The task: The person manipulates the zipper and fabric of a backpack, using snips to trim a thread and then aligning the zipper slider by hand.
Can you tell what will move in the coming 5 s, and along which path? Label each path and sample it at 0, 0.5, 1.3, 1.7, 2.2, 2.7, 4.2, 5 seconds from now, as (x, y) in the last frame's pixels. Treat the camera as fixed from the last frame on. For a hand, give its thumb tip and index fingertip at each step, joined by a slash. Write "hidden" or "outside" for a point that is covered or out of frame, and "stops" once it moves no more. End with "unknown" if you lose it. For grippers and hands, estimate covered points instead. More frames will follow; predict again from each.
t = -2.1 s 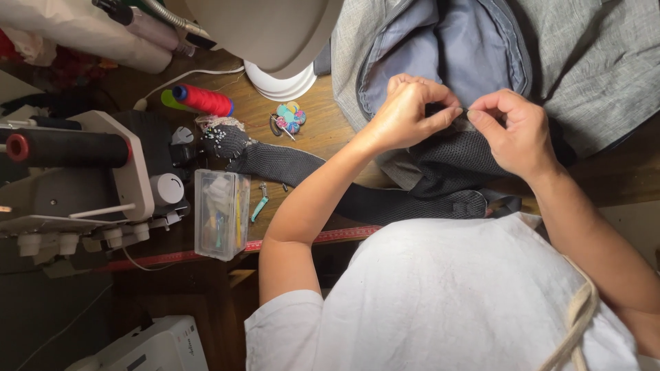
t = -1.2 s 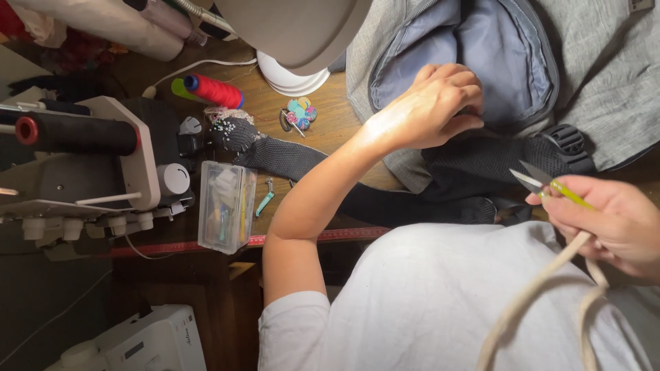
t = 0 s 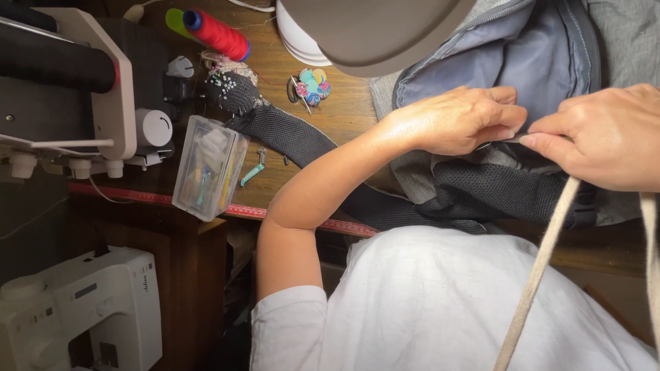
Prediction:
gray backpack: (521, 88) (518, 83) (519, 94) (526, 90) (559, 106) (581, 99) (565, 88) (564, 82)
yellow-green thread snips: (519, 139) (514, 143) (545, 149) (537, 162) (594, 263) outside (575, 167) (577, 164)
left hand: (509, 132)/(497, 137) (509, 133)/(495, 137) (406, 158)/(379, 153) (487, 159)/(515, 113) (426, 148)/(459, 117) (578, 209)/(554, 171) (612, 125)/(613, 128) (612, 123)/(609, 131)
right hand: (528, 138)/(546, 153) (526, 139)/(547, 155) (531, 158)/(539, 139) (516, 155)/(522, 151) (601, 247)/(569, 254) outside (603, 153)/(556, 166) (599, 152)/(557, 163)

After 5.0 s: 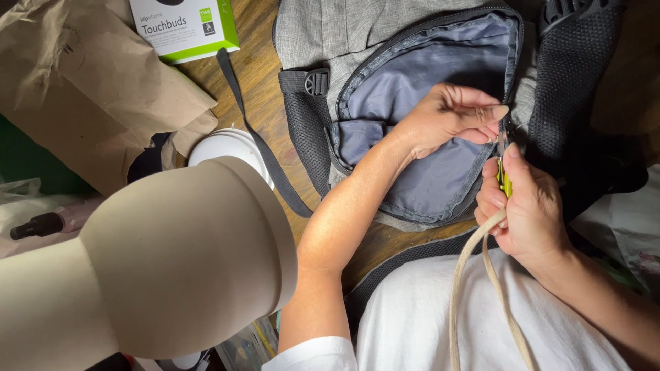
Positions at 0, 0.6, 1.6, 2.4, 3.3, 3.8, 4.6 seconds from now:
yellow-green thread snips: (503, 165) (505, 165) (504, 166) (503, 167) (502, 167) (503, 167) (541, 198)
right hand: (511, 145)/(488, 173) (511, 139)/(489, 173) (509, 141)/(488, 171) (506, 142)/(490, 175) (505, 141)/(489, 173) (507, 145)/(487, 174) (538, 173)/(515, 197)

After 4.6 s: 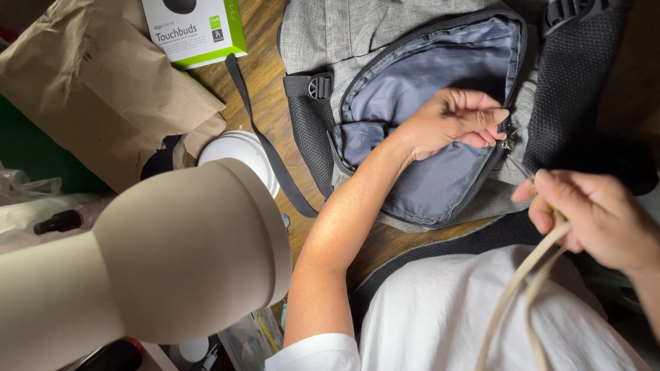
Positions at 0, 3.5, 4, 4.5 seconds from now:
yellow-green thread snips: (547, 201) (532, 219) stops
left hand: (500, 120)/(506, 117) (498, 107)/(500, 108) (495, 117)/(501, 109) (496, 139)/(511, 111)

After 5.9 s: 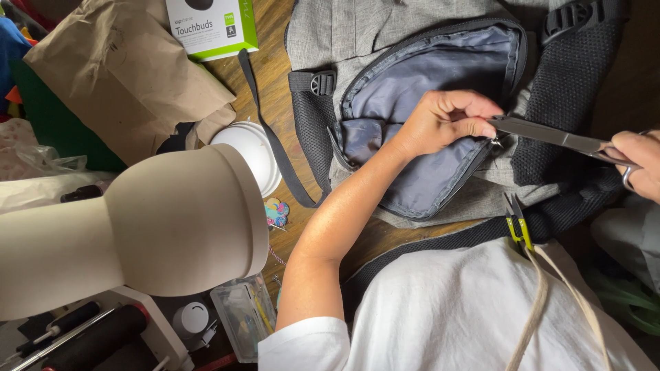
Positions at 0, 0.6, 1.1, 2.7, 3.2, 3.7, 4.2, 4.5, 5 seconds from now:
gray backpack: (443, 82) (440, 83) (439, 81) (444, 82) (458, 88) (464, 115) (453, 101) (451, 94) (439, 109)
large metal scissors: (570, 141) (555, 140) (524, 131) hidden hidden hidden hidden hidden hidden
left hand: (492, 135)/(500, 114) (490, 121)/(501, 114) (489, 127)/(498, 118) (495, 124)/(502, 114) (520, 136)/(504, 128) (462, 193)/(466, 174) (456, 118)/(452, 97) (478, 148)/(484, 128) (464, 147)/(477, 137)
right hand: (608, 146)/(612, 152) (580, 147)/(593, 148) (566, 158)/(566, 141) unknown

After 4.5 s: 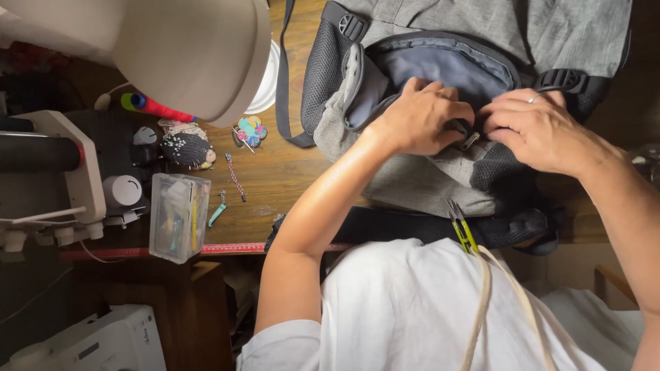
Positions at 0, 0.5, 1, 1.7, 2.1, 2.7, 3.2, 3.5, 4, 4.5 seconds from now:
gray backpack: (459, 82) (446, 81) stops
left hand: (458, 136)/(471, 123) (450, 119)/(464, 117) (457, 115)/(462, 120) stops
right hand: (496, 134)/(487, 137) (494, 105)/(494, 107) (482, 107)/(487, 112) (480, 105)/(487, 111) (477, 105)/(483, 112) (476, 124)/(481, 118) (473, 133)/(475, 127) (488, 123)/(483, 114) (485, 118)/(488, 117) (482, 116)/(482, 116)

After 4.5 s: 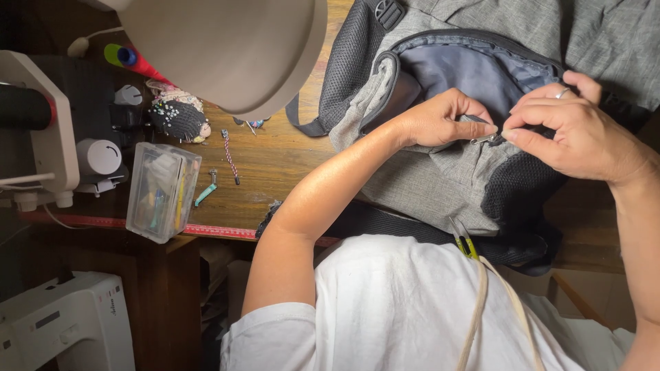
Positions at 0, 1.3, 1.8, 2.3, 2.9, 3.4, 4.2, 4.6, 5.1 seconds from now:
gray backpack: (482, 88) (483, 92) (484, 91) (471, 92) (468, 104) (467, 105) (467, 106) (472, 108) (473, 104)
left hand: (493, 133)/(491, 141) (493, 154)/(494, 152) (500, 155)/(493, 157) (479, 153)/(470, 154) (467, 151)/(470, 159) (469, 151)/(474, 154) (479, 158)/(466, 158) (464, 159)/(475, 157) (470, 154)/(481, 157)
right hand: (510, 137)/(509, 136) (502, 144)/(504, 151) (541, 119)/(535, 113) (504, 125)/(501, 121) (447, 172)/(462, 169) (449, 161)/(462, 167) (478, 170)/(490, 180) (483, 172)/(495, 187) (487, 169)/(495, 188)

